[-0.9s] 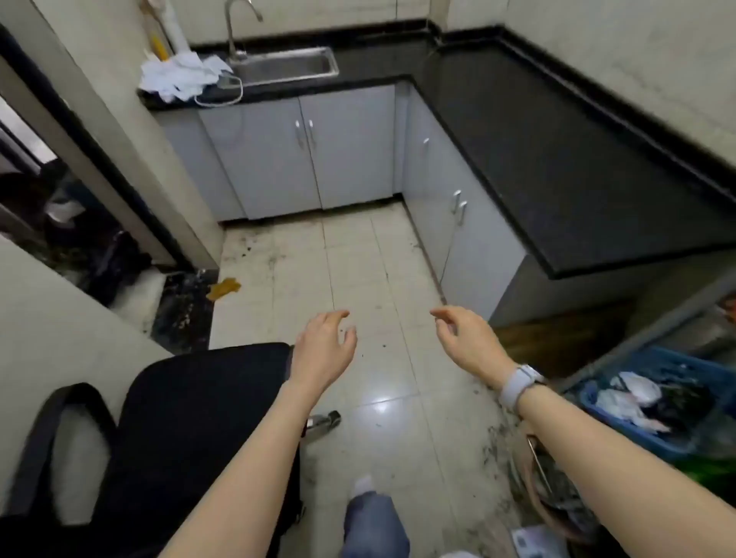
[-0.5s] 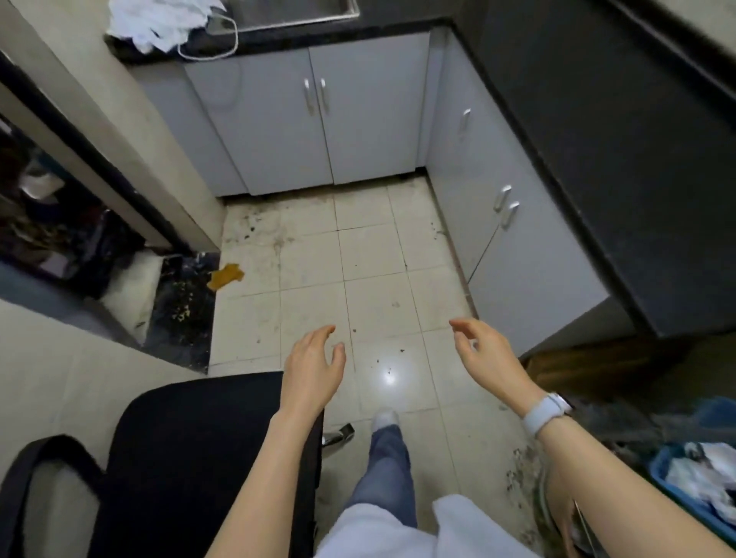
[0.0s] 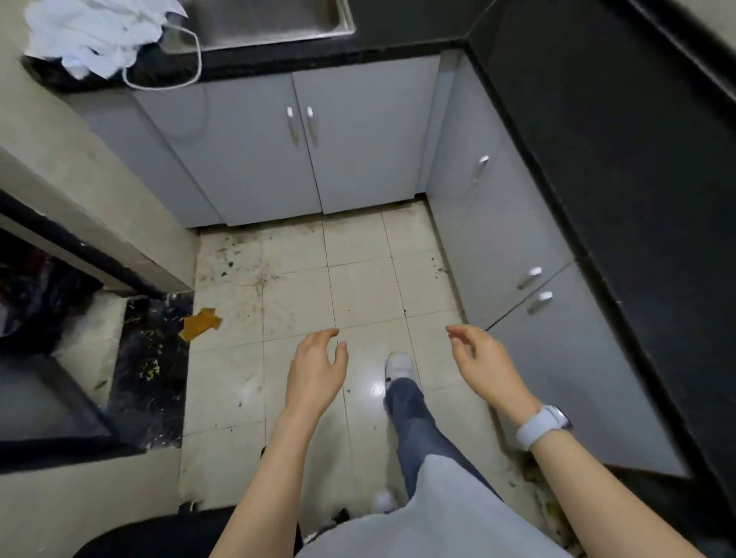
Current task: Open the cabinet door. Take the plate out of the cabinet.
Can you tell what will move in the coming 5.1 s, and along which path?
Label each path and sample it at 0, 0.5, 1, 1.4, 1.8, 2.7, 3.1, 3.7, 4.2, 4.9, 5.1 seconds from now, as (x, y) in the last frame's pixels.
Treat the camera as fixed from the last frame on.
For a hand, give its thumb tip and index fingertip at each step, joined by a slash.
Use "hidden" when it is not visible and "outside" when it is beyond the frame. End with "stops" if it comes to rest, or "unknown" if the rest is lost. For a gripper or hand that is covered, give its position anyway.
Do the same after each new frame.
gray cabinet door: (459, 167) (459, 167) (459, 167) (459, 167) (459, 167) (419, 121) (413, 113) (397, 138) stops
white plate with red floral rim: hidden hidden hidden hidden hidden (496, 145) (496, 145) (496, 145) (494, 145) (432, 143) (429, 129)
left hand: (339, 347)/(335, 332) (363, 154)/(359, 150) (407, 98)/(409, 101) (464, 141)/(472, 142) (473, 174)/(483, 168) (391, 95)/(403, 86) (384, 92)/(391, 76) (442, 173)/(457, 160) (444, 177)/(464, 165) (403, 147)/(411, 148) (412, 131)/(419, 133)
right hand: (455, 343)/(446, 331) (437, 165)/(432, 164) (457, 127)/(456, 132) (498, 165)/(511, 189) (493, 180)/(512, 200) (376, 139)/(380, 131) (397, 141)/(397, 139) (465, 180)/(467, 180) (491, 177)/(493, 173) (424, 180)/(426, 184) (422, 171)/(425, 176)

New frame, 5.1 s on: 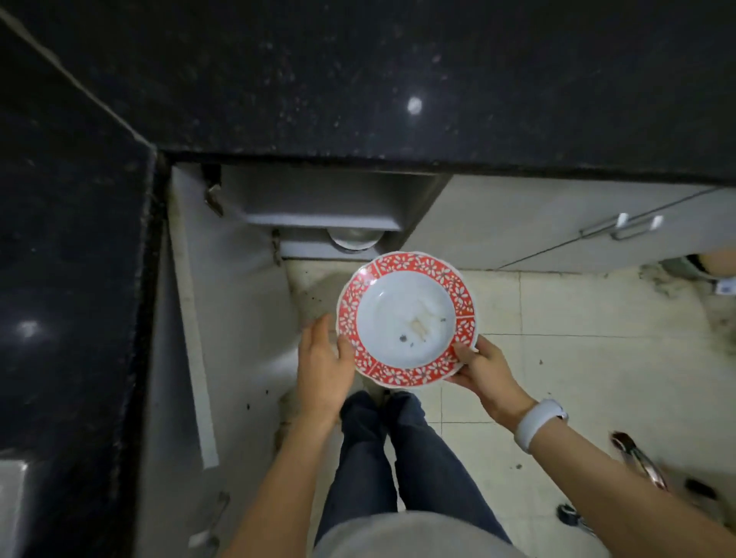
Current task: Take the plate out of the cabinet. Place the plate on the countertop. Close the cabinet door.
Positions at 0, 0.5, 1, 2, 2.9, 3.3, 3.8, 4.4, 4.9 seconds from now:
gray cabinet door: (232, 322) (232, 322) (232, 322) (232, 322) (232, 322) (232, 322) (232, 322) (235, 285) (290, 289)
white plate with red floral rim: (407, 319) outside outside outside outside outside hidden hidden hidden
left hand: (343, 331)/(330, 310) (580, 170)/(571, 137) outside outside outside outside (529, 524)/(477, 509) outside/(172, 542) (214, 394)/(194, 349)
right hand: (452, 339)/(447, 331) outside outside outside outside outside (628, 355)/(577, 341) (252, 413)/(184, 419) (313, 381)/(305, 381)

